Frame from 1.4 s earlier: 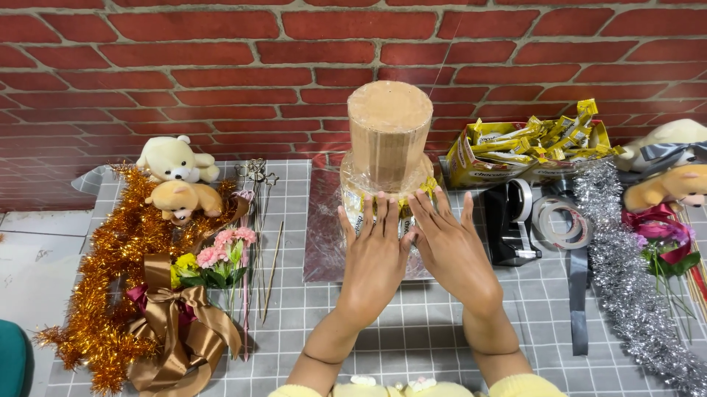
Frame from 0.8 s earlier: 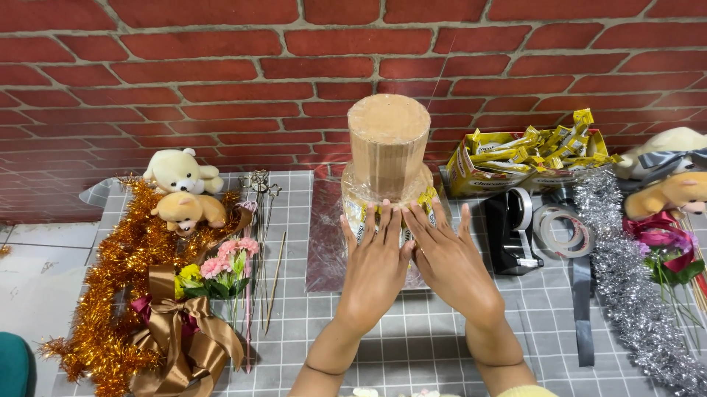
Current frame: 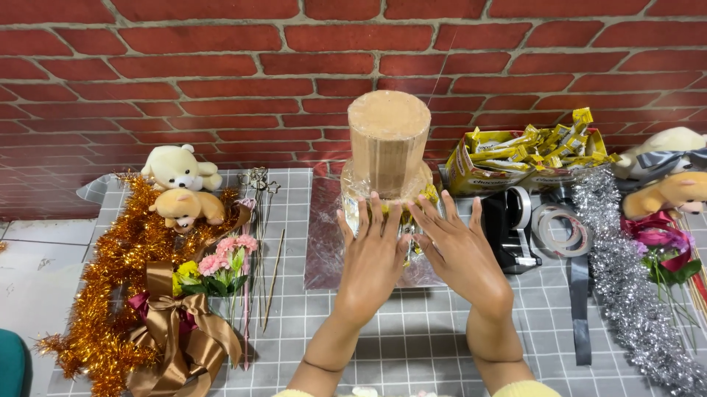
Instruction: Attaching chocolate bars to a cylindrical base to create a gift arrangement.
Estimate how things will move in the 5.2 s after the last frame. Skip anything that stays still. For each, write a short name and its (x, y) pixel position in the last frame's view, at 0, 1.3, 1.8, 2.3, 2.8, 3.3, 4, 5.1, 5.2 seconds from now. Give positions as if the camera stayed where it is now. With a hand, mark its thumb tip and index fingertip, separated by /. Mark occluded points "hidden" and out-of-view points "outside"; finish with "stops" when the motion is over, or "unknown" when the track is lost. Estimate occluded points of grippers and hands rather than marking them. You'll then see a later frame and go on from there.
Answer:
right hand: (417, 237)/(408, 206) (417, 247)/(410, 210) (432, 211)/(420, 183) (421, 231)/(416, 200) (420, 234)/(410, 203) (414, 235)/(399, 206) (419, 234)/(400, 208) (428, 220)/(415, 187) (428, 220)/(416, 186)

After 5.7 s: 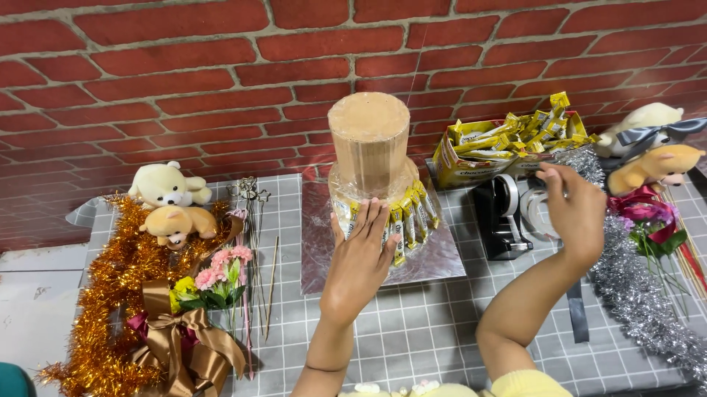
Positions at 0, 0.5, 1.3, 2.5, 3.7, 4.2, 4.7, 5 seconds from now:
yellow and white wrapped chocolate bar: hidden hidden (508, 208) (381, 240) (376, 239) (372, 236) stops
left hand: (399, 236)/(387, 204) (401, 234)/(389, 204) (405, 235)/(411, 209) (378, 256)/(384, 236) (380, 245)/(381, 250) (366, 246)/(372, 236) (356, 250)/(368, 228) (368, 248)/(372, 238)
right hand: (555, 171)/(544, 164) (570, 132)/(567, 127) (552, 202)/(554, 201) (398, 216)/(398, 219) (394, 204)/(393, 213) stops

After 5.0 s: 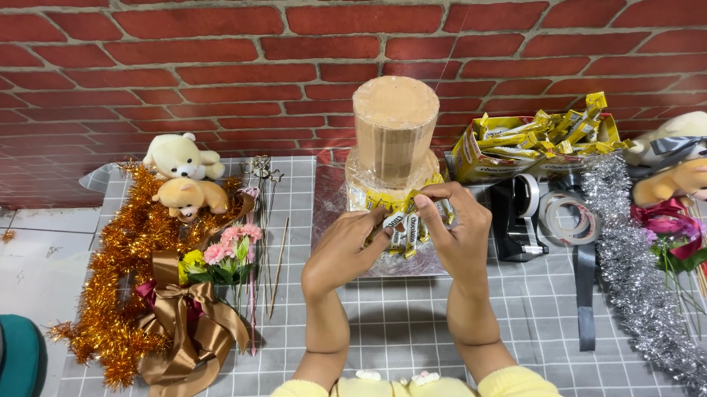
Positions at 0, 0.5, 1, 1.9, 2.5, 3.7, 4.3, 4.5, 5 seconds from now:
yellow and white wrapped chocolate bar: (393, 219) (389, 220) (391, 220) (388, 220) (388, 219) (354, 220) (355, 214) stops
left hand: (389, 232)/(393, 222) (386, 230)/(392, 216) (393, 231)/(391, 216) (387, 235)/(389, 218) (384, 235)/(393, 218) (355, 205)/(358, 205) (355, 191)/(355, 190) (355, 190)/(356, 188) (349, 193)/(362, 187)
right hand: (419, 193)/(418, 203) (413, 197)/(414, 203) (416, 195)/(416, 202) (410, 199)/(412, 201) (409, 200)/(410, 205) (369, 203)/(367, 203) (379, 204)/(365, 199) stops

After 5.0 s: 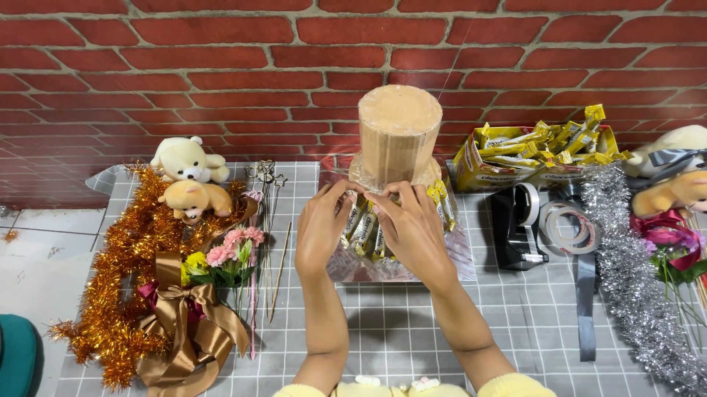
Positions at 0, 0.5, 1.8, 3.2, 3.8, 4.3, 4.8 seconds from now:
right hand: (381, 210)/(366, 202) (382, 211)/(369, 203) (380, 212)/(370, 202) (542, 249)/(541, 250) (549, 252)/(544, 255) (541, 265)/(540, 269) (542, 264)/(540, 270)

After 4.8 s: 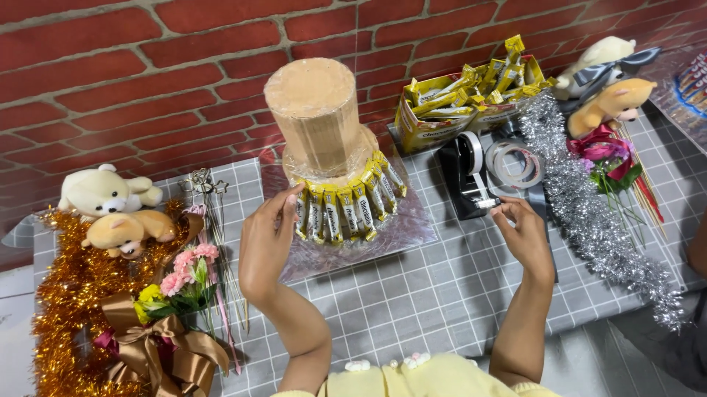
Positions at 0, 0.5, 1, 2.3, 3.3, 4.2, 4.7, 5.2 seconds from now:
strip of clear tape: (493, 206) (494, 199) (357, 197) (287, 184) (283, 177) hidden hidden hidden
left hand: (289, 203)/(304, 187) (290, 201)/(297, 185) (290, 201)/(305, 187) (296, 197)/(305, 190) (302, 187)/(301, 175) stops
right hand: (494, 212)/(494, 217) (500, 202)/(495, 198) (361, 195)/(362, 189) (314, 167)/(304, 176) (301, 168)/(297, 167) (309, 176)/(272, 161) (307, 170)/(271, 160) (314, 174)/(274, 157)

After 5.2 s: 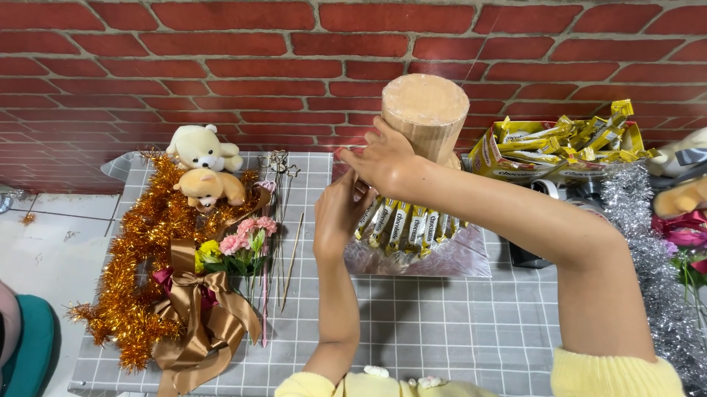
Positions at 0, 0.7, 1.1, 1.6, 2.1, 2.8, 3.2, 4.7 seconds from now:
left hand: (372, 192)/(365, 186) (369, 197)/(362, 187) (366, 196)/(362, 191) (367, 195)/(363, 191) (374, 191)/(367, 182) (371, 195)/(369, 193) (369, 197)/(369, 193) (368, 210)/(382, 206)
right hand: (386, 185)/(353, 159) (367, 187)/(347, 157) (370, 192)/(344, 158) (360, 183)/(344, 155) (363, 172)/(362, 143) (378, 223)/(377, 192) (381, 217)/(373, 191) (461, 219)/(464, 192)

